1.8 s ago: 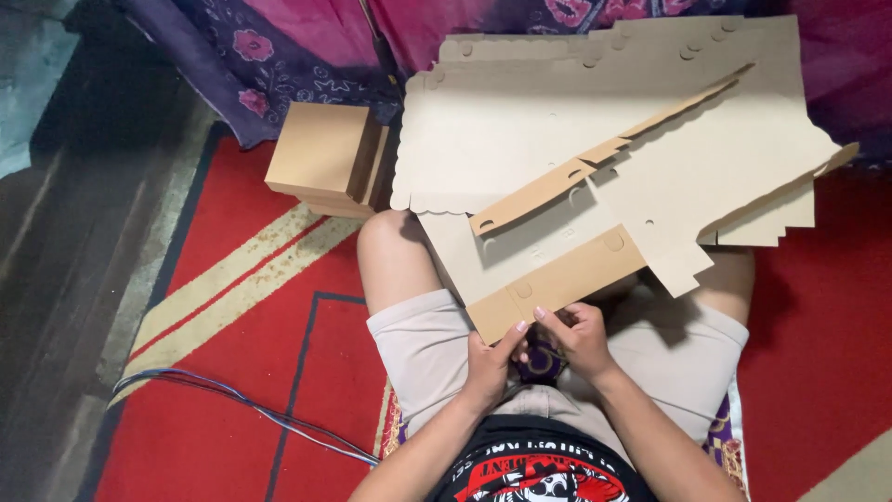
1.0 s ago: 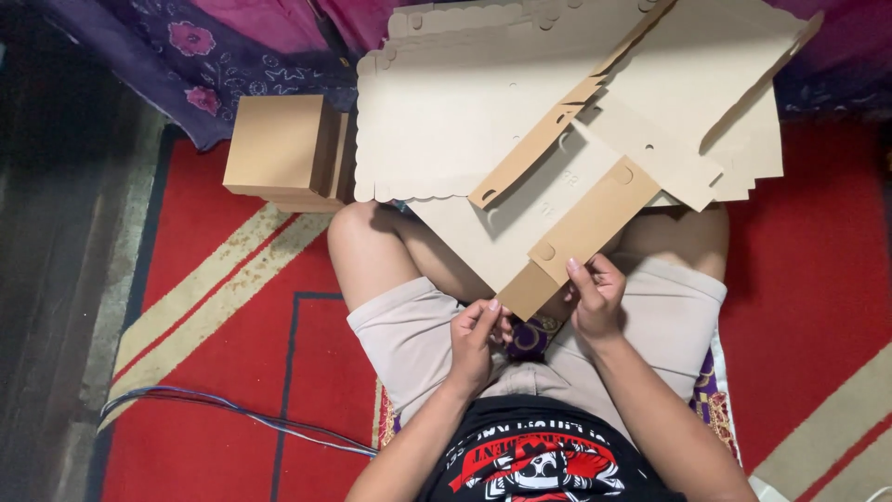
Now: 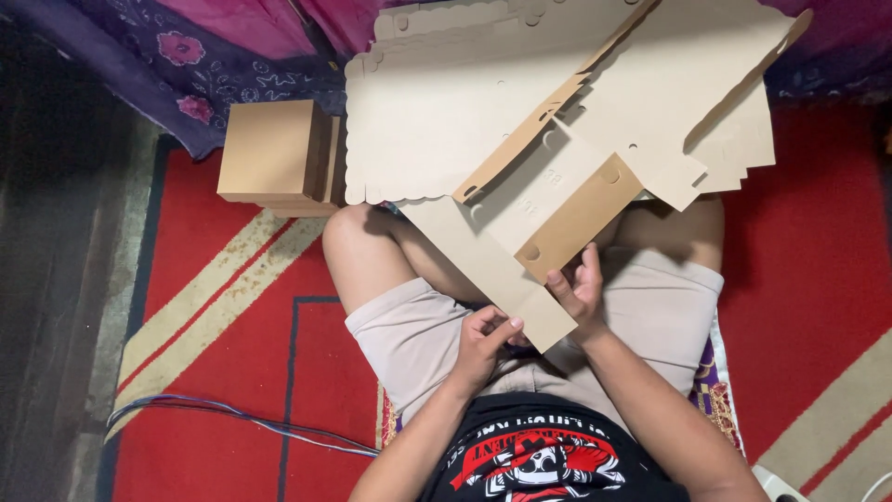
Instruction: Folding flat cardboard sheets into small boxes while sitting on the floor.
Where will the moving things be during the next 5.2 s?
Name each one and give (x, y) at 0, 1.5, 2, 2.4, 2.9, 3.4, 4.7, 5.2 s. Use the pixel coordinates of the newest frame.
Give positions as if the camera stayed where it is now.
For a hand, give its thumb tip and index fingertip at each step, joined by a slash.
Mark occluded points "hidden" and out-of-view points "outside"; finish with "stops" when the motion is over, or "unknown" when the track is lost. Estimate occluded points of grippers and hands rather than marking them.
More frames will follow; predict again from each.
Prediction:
brown die-cut cardboard box blank: (610, 128) (592, 155) (571, 157) (559, 157) (555, 151) (540, 148) (521, 195) (529, 196)
left hand: (521, 319)/(519, 324) (701, 240)/(662, 210) (678, 207)/(654, 196) (661, 200)/(655, 166) (631, 165)/(621, 160) (604, 163)/(598, 158) (580, 245)/(584, 249) (569, 239)/(574, 239)
right hand: (553, 266)/(567, 234) (566, 269)/(630, 223) (525, 264)/(577, 226) (503, 263)/(540, 226) (529, 263)/(592, 211) (554, 262)/(591, 208) (610, 264)/(613, 254) (609, 255)/(608, 257)

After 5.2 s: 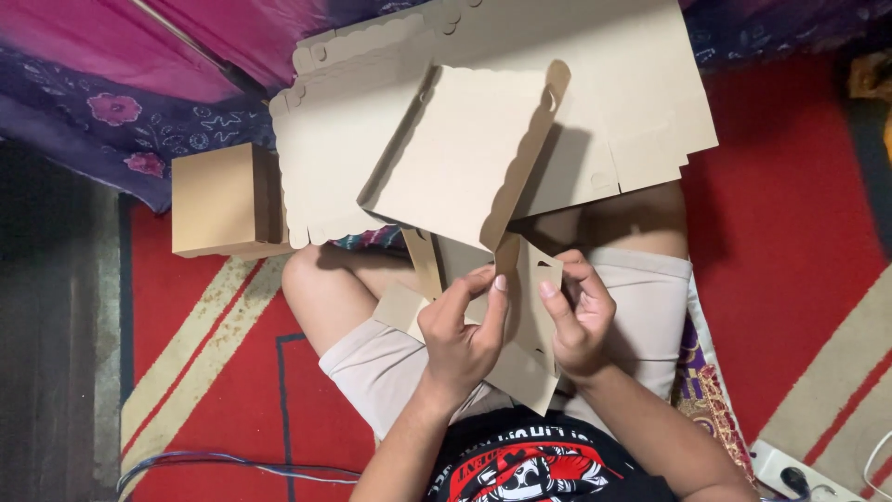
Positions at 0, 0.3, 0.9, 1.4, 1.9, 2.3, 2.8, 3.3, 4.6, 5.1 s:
brown die-cut cardboard box blank: (452, 234) (454, 248) (456, 210) (462, 206) (460, 203) (456, 206) (457, 204) (459, 205) (462, 240) (456, 241)
left hand: (495, 278)/(499, 277) (509, 287)/(509, 283) (432, 259)/(402, 258) (359, 262)/(350, 232) (536, 247)/(509, 225) (532, 234)/(529, 231) (538, 209)/(525, 220) (509, 226)/(513, 230) (518, 286)/(524, 258) (513, 258)/(519, 261)
right hand: (546, 281)/(547, 281) (524, 283)/(528, 285) (546, 261)/(555, 261) (562, 256)/(569, 255) (553, 263)/(558, 269) (550, 266)/(555, 261) (549, 269)/(551, 260) (553, 266)/(560, 250) (543, 262)/(545, 261) (540, 264)/(540, 262)

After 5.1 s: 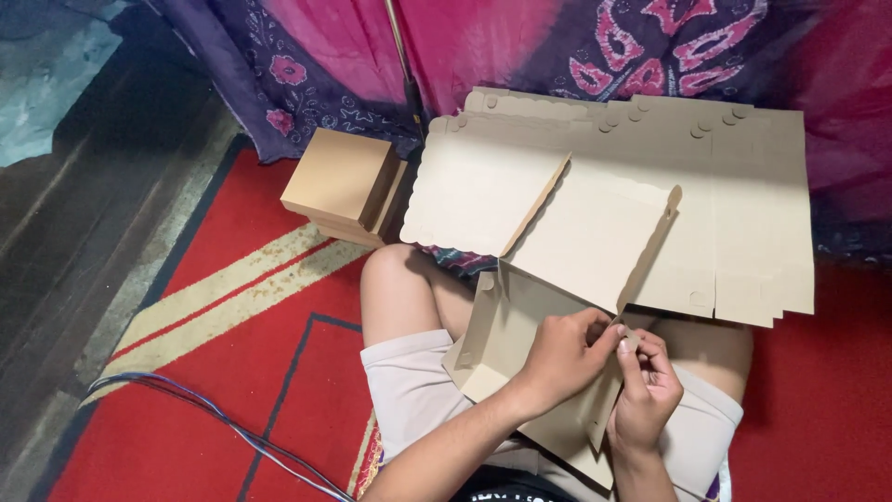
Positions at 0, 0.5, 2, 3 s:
left hand: (621, 326)/(616, 333) (608, 350)/(611, 350) (613, 345)/(612, 342) (603, 339)/(603, 344)

